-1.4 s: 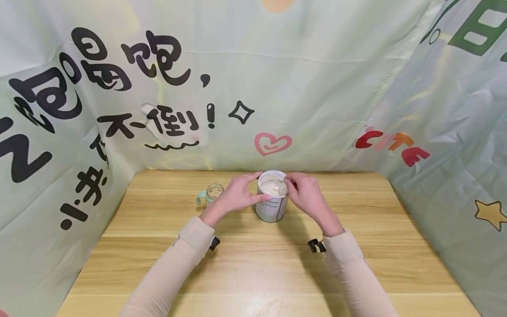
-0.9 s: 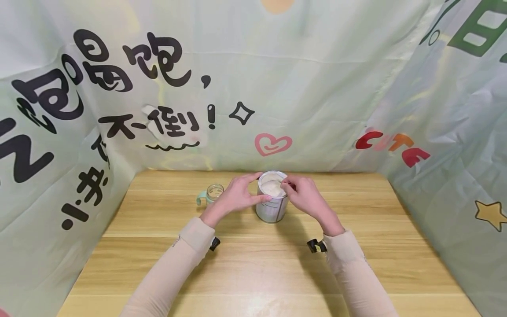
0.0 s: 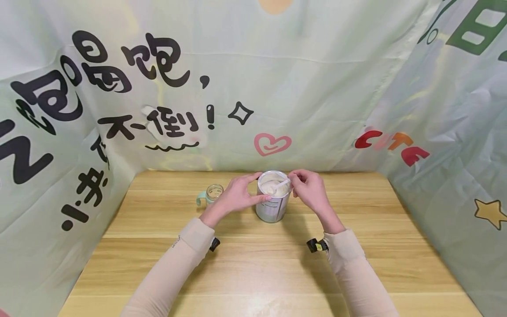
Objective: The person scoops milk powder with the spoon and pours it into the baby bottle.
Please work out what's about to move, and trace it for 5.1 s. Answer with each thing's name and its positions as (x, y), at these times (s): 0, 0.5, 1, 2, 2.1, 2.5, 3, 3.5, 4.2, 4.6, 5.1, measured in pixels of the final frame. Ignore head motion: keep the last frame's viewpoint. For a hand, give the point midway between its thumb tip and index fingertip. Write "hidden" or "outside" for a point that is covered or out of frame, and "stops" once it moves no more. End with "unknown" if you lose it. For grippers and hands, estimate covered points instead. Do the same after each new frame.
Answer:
small white plastic measuring spoon: (283, 183) (278, 186) (275, 189) (274, 189) (274, 189) (276, 186) (277, 182) (280, 180) (283, 179) (283, 177) (279, 173)
right hand: (293, 177) (284, 183) (281, 190) (280, 189) (280, 189) (285, 183) (288, 180) (287, 177) (292, 174) (294, 172) (293, 169)

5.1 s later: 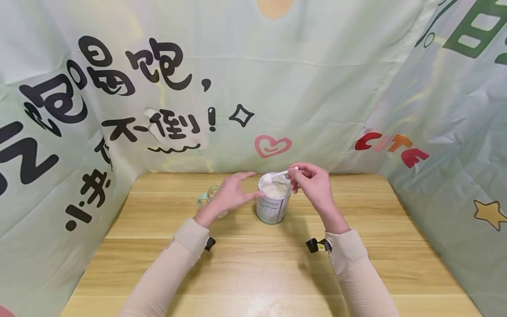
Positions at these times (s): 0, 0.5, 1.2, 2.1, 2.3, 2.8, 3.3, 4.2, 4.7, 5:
small white plastic measuring spoon: (280, 174) (261, 174) (239, 175) (229, 181) (230, 181) (228, 183) (227, 185) stops
left hand: (264, 184) (244, 180) (226, 186) (222, 196) stops
right hand: (293, 170) (275, 170) (253, 172) (242, 178) (241, 179) (237, 182) (235, 185) (235, 189) stops

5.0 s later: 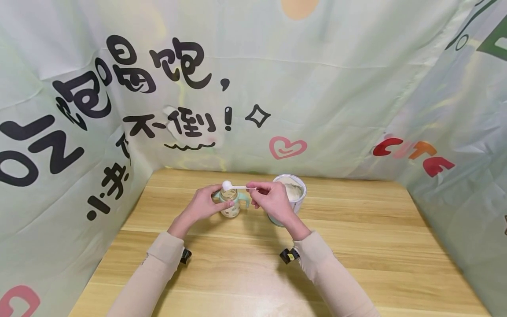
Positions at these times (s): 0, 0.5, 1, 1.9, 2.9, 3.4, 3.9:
small white plastic measuring spoon: (238, 188) (240, 186) (244, 184) (283, 172) (295, 184) stops
right hand: (252, 190) (252, 186) (258, 181) (300, 167) (313, 178) (306, 183) (306, 185)

